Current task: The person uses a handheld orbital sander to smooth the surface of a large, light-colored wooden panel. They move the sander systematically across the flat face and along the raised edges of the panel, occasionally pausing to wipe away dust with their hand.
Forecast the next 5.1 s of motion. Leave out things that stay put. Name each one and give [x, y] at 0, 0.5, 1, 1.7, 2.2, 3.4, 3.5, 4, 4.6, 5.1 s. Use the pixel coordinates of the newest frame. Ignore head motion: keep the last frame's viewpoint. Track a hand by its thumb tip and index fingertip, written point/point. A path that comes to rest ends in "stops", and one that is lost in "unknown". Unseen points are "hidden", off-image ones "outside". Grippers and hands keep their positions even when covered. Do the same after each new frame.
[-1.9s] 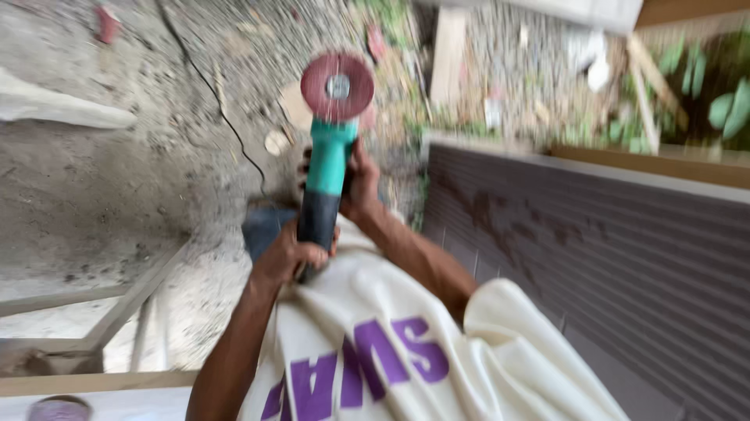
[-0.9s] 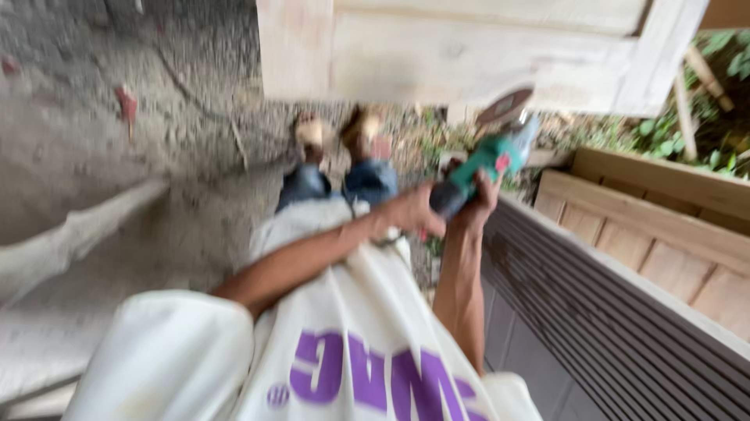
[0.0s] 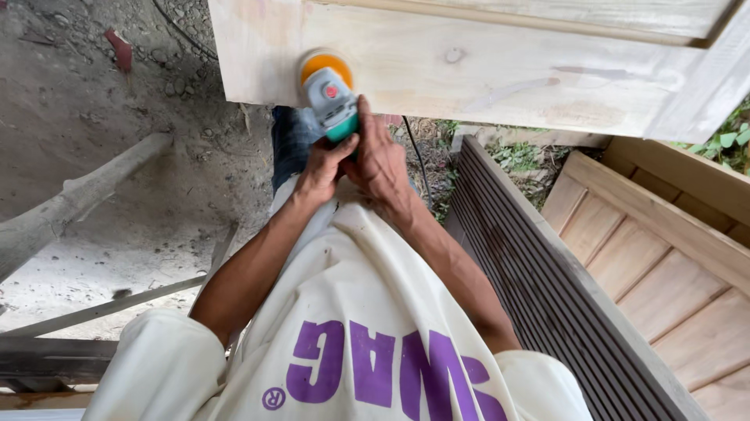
teal and gray power sander with orange disc: [335, 111] [476, 126] [345, 125] [511, 112] [311, 119] [382, 100] [354, 101] [458, 99] [590, 79] [683, 74]
left hand: [351, 141]/[356, 128] [487, 165]/[475, 143] [369, 155]/[367, 145] [515, 149]/[496, 130] [337, 147]/[339, 140] [392, 130]/[386, 121] [365, 127]/[363, 116] [465, 134]/[451, 123] [598, 113]/[565, 101] [674, 104]/[627, 99]
right hand: [342, 156]/[365, 98] [470, 143]/[499, 122] [363, 161]/[383, 102] [477, 133]/[526, 119] [330, 155]/[350, 101] [366, 126]/[411, 93] [345, 146]/[389, 103] [439, 125]/[491, 97] [563, 96]/[620, 79] [645, 86]/[693, 89]

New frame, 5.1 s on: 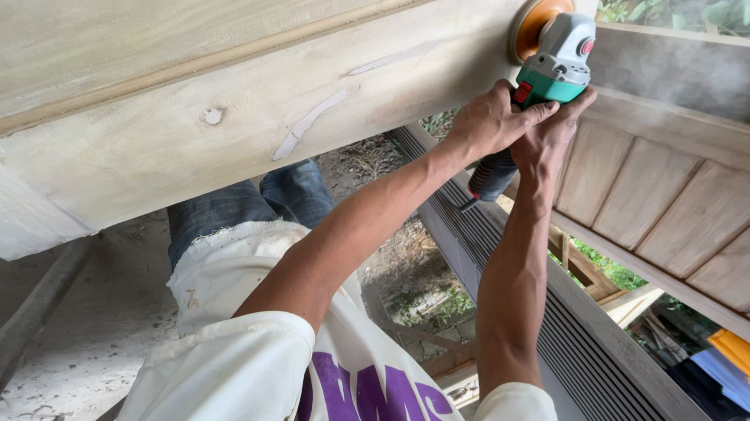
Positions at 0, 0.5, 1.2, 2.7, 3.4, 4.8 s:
teal and gray power sander with orange disc: [554, 70] [426, 124] [498, 66] [330, 155] [505, 173] [499, 166]
left hand: [547, 113]/[508, 104] [387, 172]/[371, 154] [366, 121]/[363, 56] [220, 136]/[166, 80] [385, 247]/[383, 203] [504, 203]/[491, 183]
right hand: [515, 95]/[572, 84] [409, 150]/[460, 118] [473, 108]/[533, 70] [326, 195]/[367, 140] [472, 206]/[520, 186] [478, 184]/[516, 174]

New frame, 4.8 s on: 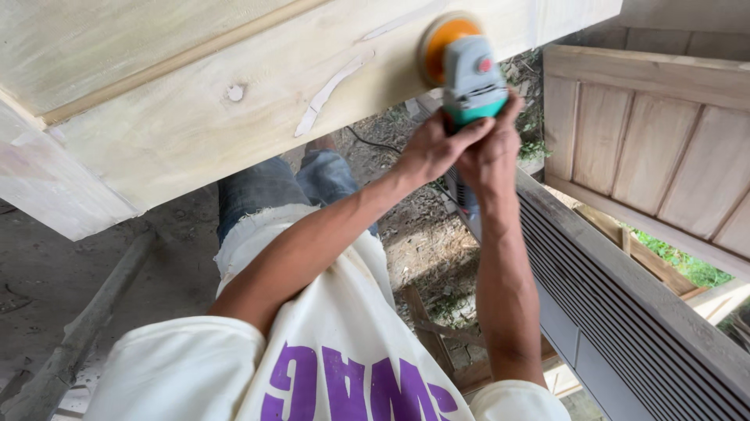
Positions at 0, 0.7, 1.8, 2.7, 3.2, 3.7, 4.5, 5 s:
teal and gray power sander with orange disc: [473, 88] [370, 125] [446, 119] [312, 187] [177, 197] [474, 88] [273, 136] [407, 78]
left hand: [481, 128]/[472, 116] [382, 162]/[381, 140] [277, 149]/[242, 115] [133, 209]/[73, 188] [129, 185]/[72, 162] [277, 164]/[228, 114] [296, 172]/[305, 158] [427, 126]/[415, 113]
right hand: [452, 116]/[494, 92] [361, 160]/[404, 121] [428, 167]/[468, 123] [310, 213]/[332, 184] [211, 234]/[207, 175] [454, 138]/[502, 95] [285, 183]/[314, 109] [396, 119]/[442, 70]

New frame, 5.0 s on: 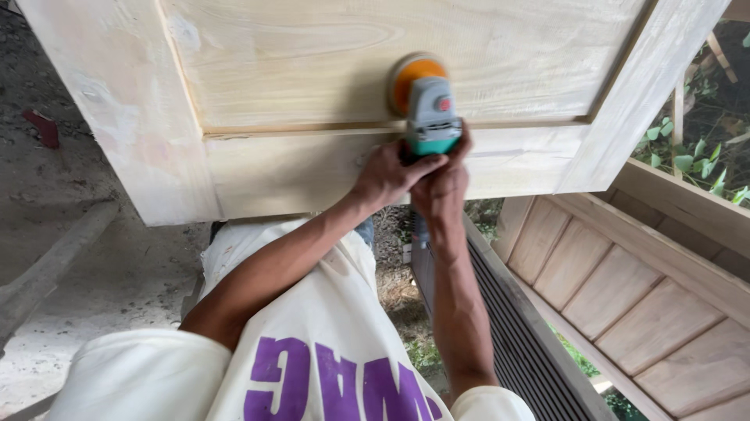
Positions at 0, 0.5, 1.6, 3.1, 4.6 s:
teal and gray power sander with orange disc: [432, 120] [551, 100] [338, 147] [257, 100] [300, 135]
left hand: [440, 162]/[427, 148] [554, 144]/[521, 146] [345, 185]/[339, 175] [260, 141]/[266, 142] [292, 178]/[294, 170]
right hand: [413, 148]/[461, 123] [513, 124]/[571, 110] [318, 180]/[367, 140] [236, 139]/[293, 96] [274, 161]/[316, 133]

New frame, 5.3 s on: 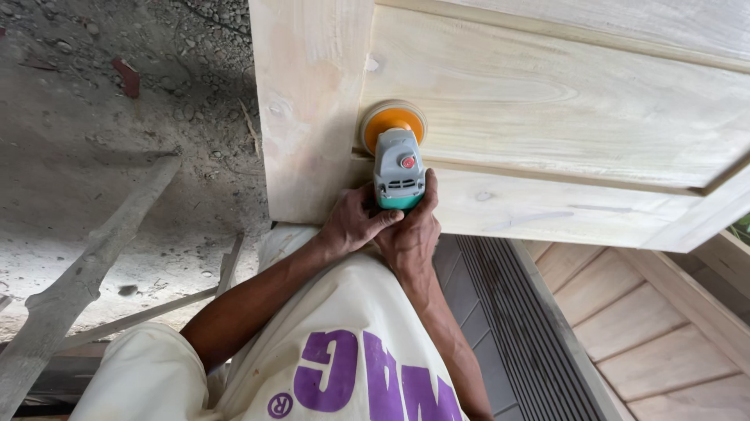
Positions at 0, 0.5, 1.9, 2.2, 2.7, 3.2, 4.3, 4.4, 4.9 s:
teal and gray power sander with orange disc: [400, 174] [404, 169] [439, 120] [559, 129] [450, 102] [603, 114] outside [749, 118] [679, 186]
left hand: [402, 216]/[393, 194] [404, 213]/[395, 195] [453, 164]/[437, 151] [561, 177]/[527, 163] [461, 147]/[445, 140] [609, 161]/[568, 155] [749, 174]/[683, 160] [743, 163]/[668, 156] [681, 230]/[628, 214]
right hand: [372, 208]/[436, 175] [372, 207]/[440, 170] [412, 157]/[481, 124] [517, 154]/[590, 141] [435, 146]/[505, 101] [565, 140]/[645, 121] [700, 139]/outside [699, 133]/outside [630, 197]/[694, 202]

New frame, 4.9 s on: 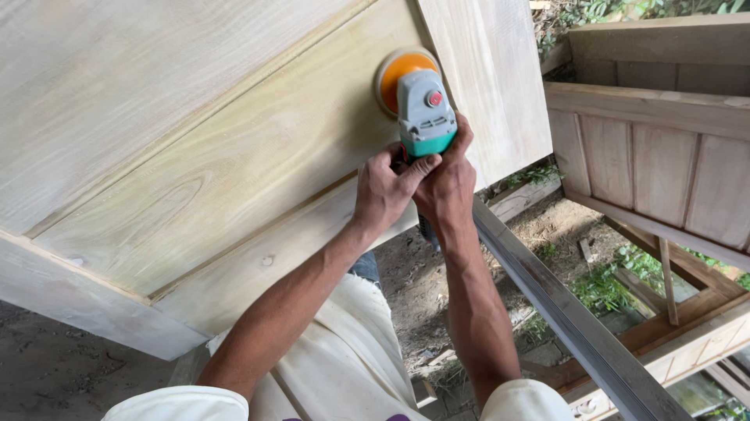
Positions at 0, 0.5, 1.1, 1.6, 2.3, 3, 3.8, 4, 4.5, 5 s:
teal and gray power sander with orange disc: [425, 117] [341, 190] [416, 141] [387, 154] [323, 200] [407, 162] [216, 272] [252, 250] [367, 179] [438, 117]
left hand: [435, 163]/[418, 165] [364, 220]/[366, 212] [426, 183]/[412, 186] [406, 194]/[399, 188] [346, 235]/[345, 210] [409, 213]/[405, 200] [244, 293]/[253, 266] [276, 275]/[285, 253] [377, 217]/[380, 208] [447, 168]/[438, 158]
right hand: [403, 153]/[459, 115] [354, 218]/[380, 173] [402, 179]/[451, 133] [388, 190]/[428, 145] [345, 235]/[356, 180] [393, 187]/[429, 161] [248, 295]/[235, 249] [277, 274]/[269, 230] [368, 202]/[388, 170] [429, 151]/[464, 120]

